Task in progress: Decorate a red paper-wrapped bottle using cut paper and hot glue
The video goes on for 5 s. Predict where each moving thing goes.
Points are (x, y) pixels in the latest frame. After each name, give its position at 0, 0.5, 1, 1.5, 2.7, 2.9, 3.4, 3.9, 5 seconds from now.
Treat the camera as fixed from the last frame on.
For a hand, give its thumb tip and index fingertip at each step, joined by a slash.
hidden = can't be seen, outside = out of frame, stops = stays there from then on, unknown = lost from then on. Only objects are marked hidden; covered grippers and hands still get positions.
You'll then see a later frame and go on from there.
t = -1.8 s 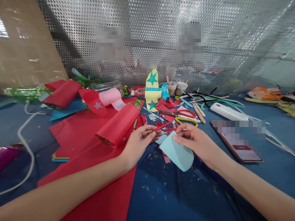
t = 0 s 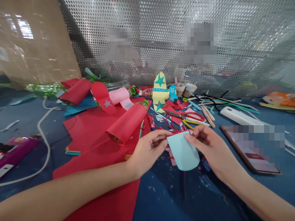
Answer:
light blue rounded paper piece: (183, 151) (184, 151) (184, 151) (182, 152) (178, 153) (179, 154) (179, 158) (176, 156) (158, 151)
short red paper strip: (178, 133) (178, 132) (179, 133) (179, 134) (177, 135) (177, 136) (178, 140) (176, 139) (184, 130)
left hand: (169, 140)/(173, 136) (169, 140)/(173, 135) (169, 141)/(174, 137) (169, 142)/(174, 137) (169, 140)/(171, 137) (170, 140)/(170, 139) (173, 142)/(172, 142) (170, 139)/(169, 138) (157, 135)/(162, 137)
right hand: (186, 134)/(195, 137) (186, 133)/(194, 136) (184, 133)/(183, 129) (184, 134)/(182, 133) (185, 136)/(184, 138) (184, 136)/(184, 139) (183, 139)/(185, 143) (183, 140)/(185, 143) (195, 130)/(194, 131)

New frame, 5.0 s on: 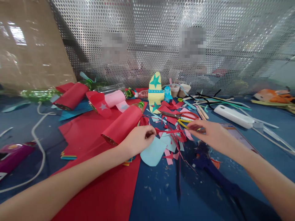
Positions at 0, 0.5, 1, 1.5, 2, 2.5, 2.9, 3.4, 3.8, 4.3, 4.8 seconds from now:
light blue rounded paper piece: (153, 152) (161, 148) (164, 143) (171, 144) (171, 143) (167, 169) stops
short red paper strip: (179, 130) (175, 131) (181, 124) (183, 119) (176, 124) (173, 131) (171, 139) (159, 122) (167, 128) stops
long red paper strip: (179, 167) (179, 167) (180, 174) (195, 166) (202, 173) (190, 188) stops
dark blue hot glue gun: (207, 166) (207, 166) (207, 166) (207, 166) (207, 166) (207, 166) (207, 166) (209, 160) (221, 148) (214, 135) (209, 154)
left hand: (153, 136)/(157, 138) (165, 148)/(168, 147) (170, 155)/(173, 152) (157, 134)/(163, 134) (161, 137)/(159, 140) (170, 153)/(174, 145) (165, 141)/(165, 138) (154, 126)/(156, 124) (158, 132)/(159, 129) (159, 133)/(161, 130) (159, 135)/(159, 135)
right hand: (189, 130)/(188, 130) (185, 134)/(186, 137) (190, 128)/(187, 126) (189, 124)/(188, 121) (185, 128)/(181, 126) (182, 133)/(180, 133) (180, 140)/(178, 140) (207, 168)/(207, 161) (220, 164)/(221, 150) (204, 136)/(204, 135) (197, 157)/(190, 159)

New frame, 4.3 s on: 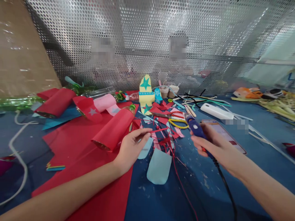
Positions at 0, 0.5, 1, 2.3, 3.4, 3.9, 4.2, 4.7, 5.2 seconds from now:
dark blue hot glue gun: (197, 132) (194, 149) (187, 158) (186, 158) (187, 160) (188, 161) (186, 162) (187, 161) (188, 160)
left hand: (151, 135)/(152, 131) (151, 136)/(151, 136) (153, 142)/(152, 139) stops
right hand: (190, 134)/(191, 133) (184, 153)/(179, 156) (179, 165)/(178, 166) (178, 164)/(181, 169) (179, 168)/(176, 165) (179, 169)/(176, 156) (178, 169)/(174, 159) (179, 168)/(175, 154) (180, 169)/(178, 153)

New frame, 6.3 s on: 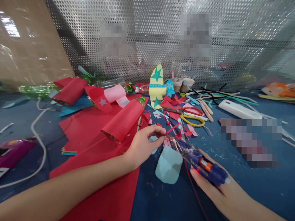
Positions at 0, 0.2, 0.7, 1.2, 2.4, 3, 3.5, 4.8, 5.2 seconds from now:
dark blue hot glue gun: (203, 163) (204, 161) (205, 158) (205, 158) (209, 151) (209, 150) (212, 147) stops
right hand: (190, 169)/(184, 155) (192, 169)/(187, 156) (194, 167)/(189, 159) (194, 164)/(190, 163) (197, 153)/(204, 173) (196, 153)/(204, 173) (199, 148)/(207, 168) stops

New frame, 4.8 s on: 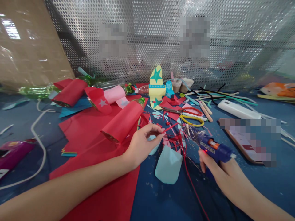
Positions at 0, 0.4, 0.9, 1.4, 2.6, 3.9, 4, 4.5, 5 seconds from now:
light blue rounded paper piece: (169, 165) (169, 165) (169, 165) (169, 165) (169, 166) (189, 163) (188, 161) (187, 160) (186, 159)
short red paper strip: (171, 128) (170, 128) (168, 127) (169, 126) (169, 127) (180, 139) stops
dark blue hot glue gun: (212, 147) (212, 147) (201, 146) (206, 147) (206, 144) hidden hidden hidden hidden
left hand: (162, 135)/(161, 133) (163, 135)/(162, 134) (162, 133)/(161, 131) (161, 132)/(161, 131) (161, 133)/(160, 132) (166, 146)/(171, 143) stops
right hand: (198, 149)/(206, 167) (199, 149)/(206, 167) (205, 151)/(208, 152) (206, 153)/(213, 152) (178, 157)/(174, 157) (186, 141)/(194, 142) (187, 142)/(196, 142) (187, 142)/(194, 138) (187, 142)/(194, 137)

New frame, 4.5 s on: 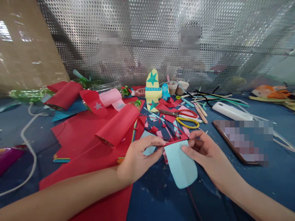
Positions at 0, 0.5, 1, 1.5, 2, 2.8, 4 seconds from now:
right hand: (182, 145)/(190, 141) (182, 145)/(189, 140) (182, 143)/(183, 136) (183, 145)/(182, 137) (182, 144)/(181, 138) (183, 143)/(183, 140) (182, 143)/(182, 137)

